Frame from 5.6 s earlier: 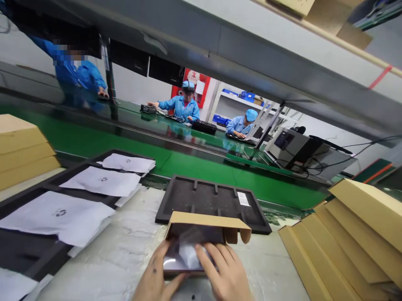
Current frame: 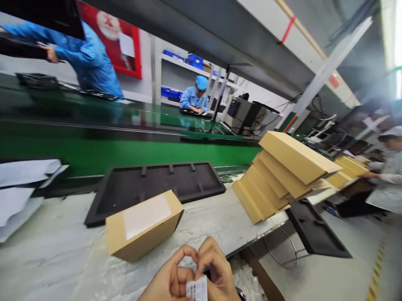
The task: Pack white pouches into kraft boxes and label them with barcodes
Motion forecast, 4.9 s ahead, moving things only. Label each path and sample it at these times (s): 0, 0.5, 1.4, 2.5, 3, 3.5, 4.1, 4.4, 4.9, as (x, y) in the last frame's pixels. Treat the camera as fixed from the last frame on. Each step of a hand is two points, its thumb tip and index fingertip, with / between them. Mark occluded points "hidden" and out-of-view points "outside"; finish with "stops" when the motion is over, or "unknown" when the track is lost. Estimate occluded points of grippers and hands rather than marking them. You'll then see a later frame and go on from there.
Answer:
kraft cardboard box: (144, 225) (144, 225) (144, 225) (144, 225) (144, 225) (143, 225) (139, 248) stops
white barcode label: (197, 290) (193, 291) (194, 297) hidden hidden hidden (141, 233) stops
right hand: (198, 276)/(198, 277) (192, 279)/(193, 283) (198, 278)/(194, 285) unknown

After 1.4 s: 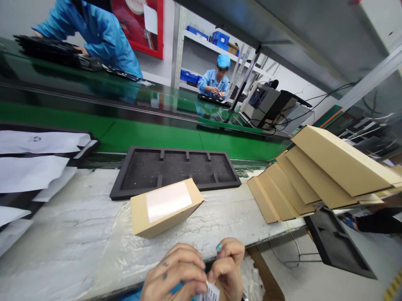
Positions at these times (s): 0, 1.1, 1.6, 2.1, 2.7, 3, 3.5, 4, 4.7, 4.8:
kraft cardboard box: (166, 208) (166, 208) (166, 208) (163, 210) (158, 231) stops
white barcode label: (210, 293) hidden hidden hidden (163, 220) stops

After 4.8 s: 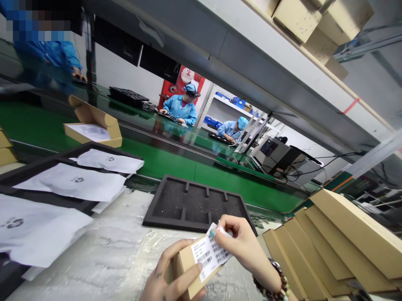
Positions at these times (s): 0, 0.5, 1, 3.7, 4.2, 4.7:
kraft cardboard box: (196, 267) (196, 266) (196, 267) hidden (395, 217) (388, 214)

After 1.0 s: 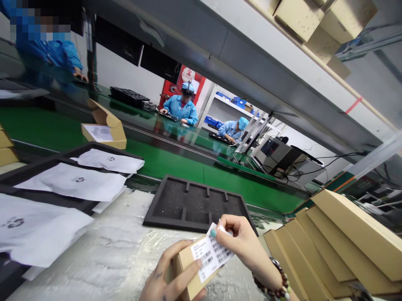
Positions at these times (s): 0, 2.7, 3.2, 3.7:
kraft cardboard box: (196, 268) hidden (401, 220) (391, 215)

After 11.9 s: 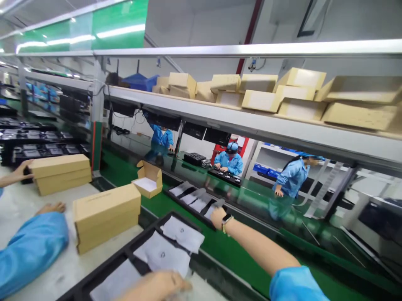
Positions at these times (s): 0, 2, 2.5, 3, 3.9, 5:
black foam tray of pouches: (198, 204) outside (171, 257) stops
right hand: (213, 223)/(214, 221) (187, 217)/(190, 215) outside outside unknown

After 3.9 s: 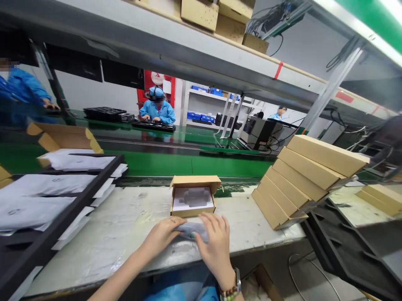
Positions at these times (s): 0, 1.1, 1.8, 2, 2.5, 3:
white pouch: (192, 228) (192, 212) (185, 221) (184, 197) (187, 200) (190, 198)
left hand: (180, 229)/(188, 223) (186, 213)/(184, 225) (170, 205)/(169, 201) (178, 208)/(174, 200) (177, 211)/(174, 201) (174, 190)/(166, 174)
right hand: (200, 232)/(202, 217) (198, 215)/(199, 229) (195, 228)/(192, 217) (197, 202)/(188, 195) (194, 191)/(190, 190) (217, 191)/(220, 184)

